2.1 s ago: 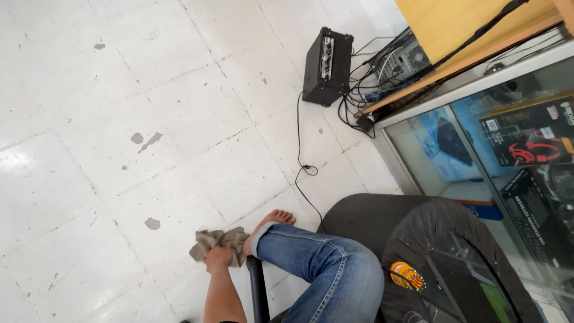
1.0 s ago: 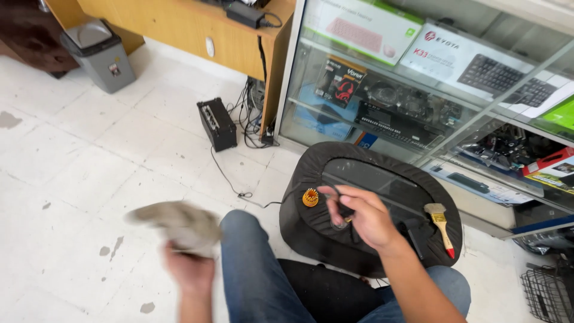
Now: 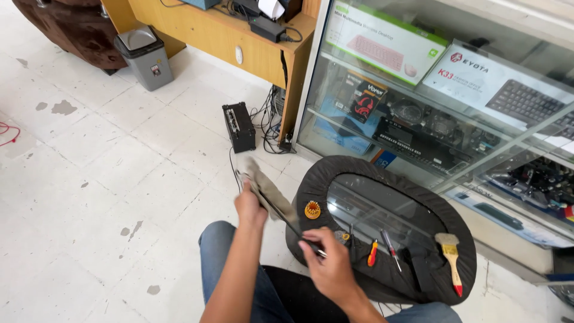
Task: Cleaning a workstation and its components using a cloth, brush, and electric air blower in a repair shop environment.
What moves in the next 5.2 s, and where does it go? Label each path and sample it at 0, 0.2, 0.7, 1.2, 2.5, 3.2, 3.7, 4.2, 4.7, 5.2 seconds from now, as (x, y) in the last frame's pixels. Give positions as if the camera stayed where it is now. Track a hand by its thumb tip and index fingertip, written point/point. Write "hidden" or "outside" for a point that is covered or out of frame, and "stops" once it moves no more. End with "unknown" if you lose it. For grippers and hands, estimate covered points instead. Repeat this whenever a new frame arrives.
grey-brown cleaning cloth: (269, 195) (239, 176) (286, 222) (289, 253) (247, 180) (258, 203) (254, 212) (275, 204) (280, 241) (259, 288)
black power cord with plug: (287, 222) (271, 226) (301, 235) (258, 215) (278, 227) (281, 232) (279, 226) (282, 249) (297, 268) (345, 285)
left hand: (247, 181)/(255, 182) (226, 172)/(232, 173) (273, 209)/(283, 210) (285, 248)/(286, 266) (239, 174)/(240, 171) (246, 193)/(248, 198) (265, 197)/(258, 210) (266, 193)/(278, 192) (266, 223)/(284, 219) (255, 267)/(252, 268)
right hand: (299, 248)/(302, 241) (322, 296)/(326, 289) (432, 249)/(426, 227) (367, 222)/(363, 186) (322, 289)/(323, 302) unknown

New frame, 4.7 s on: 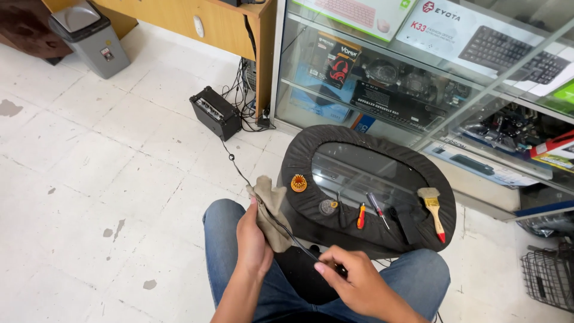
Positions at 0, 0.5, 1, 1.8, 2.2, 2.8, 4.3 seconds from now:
grey-brown cleaning cloth: (271, 214) (255, 263) (258, 234) (224, 202) (266, 182) (264, 195) (253, 173)
black power cord with plug: (291, 238) (333, 239) (295, 219) (276, 202) (281, 186) stops
left hand: (254, 198)/(272, 192) (248, 243)/(245, 244) (240, 236)/(264, 226) (180, 178)/(198, 170) (272, 180)/(270, 185) (263, 181)/(264, 189) (260, 179)/(267, 168)
right hand: (317, 265)/(324, 273) (354, 257)/(355, 198) (304, 246)/(305, 199) (285, 215)/(283, 205) (274, 193)/(281, 200) (280, 194)/(284, 178) (290, 192)/(285, 187)

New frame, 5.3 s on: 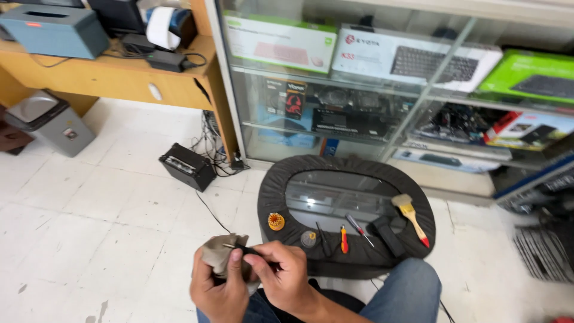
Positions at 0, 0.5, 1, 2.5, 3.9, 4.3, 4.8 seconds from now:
grey-brown cleaning cloth: (222, 254) (227, 249) (224, 276) (243, 256) (291, 245) (275, 252) (277, 257)
black power cord with plug: (247, 252) (247, 224) (217, 236) (214, 222) stops
yellow screwdriver bit holder: (276, 221) (276, 221) (276, 221) (275, 219) (303, 216) (280, 223) (287, 233)
clear plastic cap with yellow ring: (309, 239) (309, 239) (309, 239) (316, 217) (328, 217) (301, 225) (301, 225)
left hand: (236, 248)/(225, 244) (204, 233)/(230, 227) (218, 249)/(205, 278) (284, 228)/(274, 214) (311, 230)/(297, 208) (288, 238)/(275, 217) (296, 247)/(285, 223)
right hand: (247, 258)/(252, 257) (242, 238)/(247, 229) (220, 245)/(222, 241) (309, 226)/(315, 211) (324, 222)/(336, 209) (294, 239)/(309, 206) (338, 229)/(341, 228)

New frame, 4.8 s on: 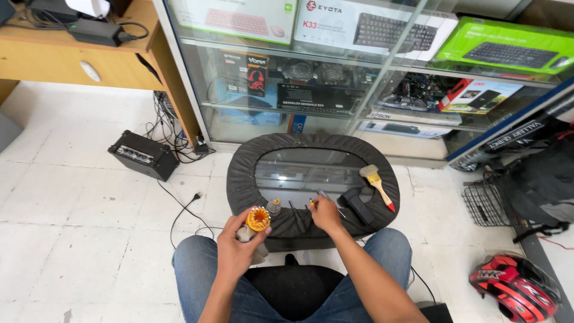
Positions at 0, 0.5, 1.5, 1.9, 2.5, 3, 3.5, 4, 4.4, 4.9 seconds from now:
grey-brown cleaning cloth: (251, 242) (254, 240) (232, 253) (246, 242) (252, 242) (256, 242) (265, 237) (260, 252) (235, 232) (267, 223)
yellow screwdriver bit holder: (258, 219) (269, 225) (243, 233) (262, 228) (267, 229) (272, 227) (281, 224) (262, 208) (251, 215) (284, 208)
clear plastic cap with yellow ring: (274, 207) (274, 207) (274, 207) (274, 207) (274, 207) (274, 207) (274, 207) (277, 196) (280, 185) (305, 202)
red and yellow screwdriver handle: (312, 205) (287, 227) (281, 189) (297, 199) (291, 211) (295, 197) (281, 225) (255, 199) (255, 207) hidden
left hand: (269, 230)/(256, 207) (279, 237)/(266, 210) (256, 242)/(240, 218) (272, 238)/(259, 214) (278, 240)/(265, 215) (281, 240)/(268, 214) (291, 236)/(278, 209) (275, 219)/(266, 201) (262, 227)/(246, 205) (291, 224)/(281, 197)
right hand: (310, 205)/(313, 204) (294, 228)/(293, 217) (286, 193)/(288, 190) (282, 210)/(281, 206) (272, 231)/(266, 224) (304, 193)/(297, 201) (299, 219)/(281, 219) (278, 213)/(279, 195) (285, 190)/(282, 172) (314, 209)/(299, 188)

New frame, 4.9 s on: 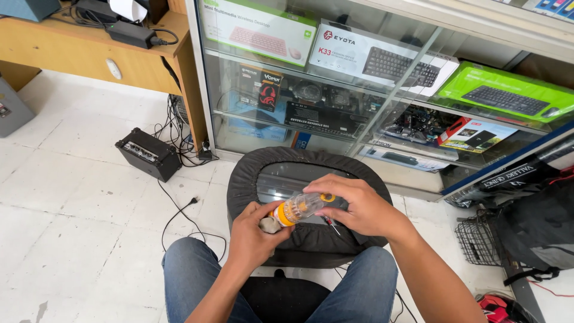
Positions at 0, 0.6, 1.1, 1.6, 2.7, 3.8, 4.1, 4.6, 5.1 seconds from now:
grey-brown cleaning cloth: (268, 225) (275, 227) (275, 228) (276, 232) (288, 229) (312, 230) (298, 231) (282, 233) (247, 236)
yellow screwdriver bit holder: (285, 214) (291, 215) (289, 216) (290, 217) (304, 221) (330, 220) (314, 215) (298, 218) (309, 217)
clear plastic cap with yellow ring: (309, 204) (311, 207) (305, 208) (307, 210) (323, 216) (355, 220) (340, 215) (320, 214) (333, 209)
left hand: (291, 228)/(284, 202) (297, 230)/(289, 202) (296, 231)/(288, 204) (292, 230)/(283, 204) (311, 237)/(305, 205) (331, 232)/(330, 204) (311, 218)/(308, 201) (301, 230)/(293, 202) (312, 228)/(304, 201)
right hand: (317, 212)/(305, 190) (316, 219)/(307, 193) (318, 231)/(301, 193) (305, 212)/(309, 201) (328, 230)/(320, 205) (359, 232)/(357, 214) (341, 219)/(343, 211) (320, 229)/(322, 204) (324, 216)/(347, 216)

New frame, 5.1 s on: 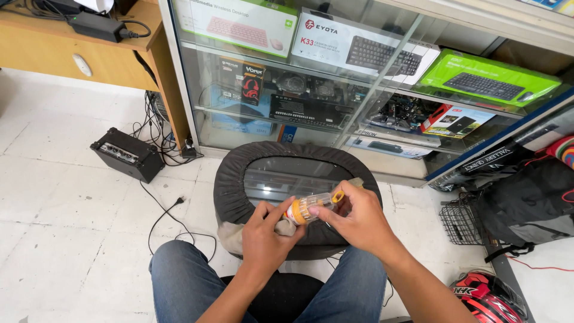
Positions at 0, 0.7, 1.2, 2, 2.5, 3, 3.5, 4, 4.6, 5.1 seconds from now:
grey-brown cleaning cloth: (235, 236) (291, 232) (302, 231) (289, 242) (312, 264) (250, 255) (266, 242) (277, 253) (296, 245) (261, 275)
yellow screwdriver bit holder: (298, 212) (310, 217) (318, 215) (350, 218) (434, 266) outside outside hidden hidden hidden
clear plastic cap with yellow ring: (321, 203) (334, 212) (343, 209) (367, 213) (445, 270) outside outside hidden hidden hidden
thin black rod tool: hidden hidden hidden (280, 222) (280, 222) (280, 222) (280, 222) (281, 217) (303, 199) hidden
paintbrush with red-tipped handle: (356, 183) (356, 183) (356, 183) (356, 183) (356, 183) (356, 183) (356, 183) (361, 195) (344, 195) (335, 200)
black electric air blower: hidden hidden hidden hidden (343, 215) (343, 215) (343, 215) (343, 215) (336, 209) (328, 212)
left hand: (301, 223)/(292, 196) (315, 228)/(306, 201) (321, 221)/(312, 198) (356, 233)/(345, 204) (318, 246)/(312, 229) (237, 219)/(232, 211) (275, 216)/(268, 218) (290, 221)/(278, 223) (318, 209)/(305, 213) (285, 314)/(278, 294)
right hand: (312, 210)/(336, 209) (328, 228)/(332, 202) (333, 216)/(347, 207) (379, 210)/(379, 201) (455, 271)/(458, 273) outside outside (372, 209)/(380, 201) (337, 211)/(352, 206) (329, 221)/(343, 214)

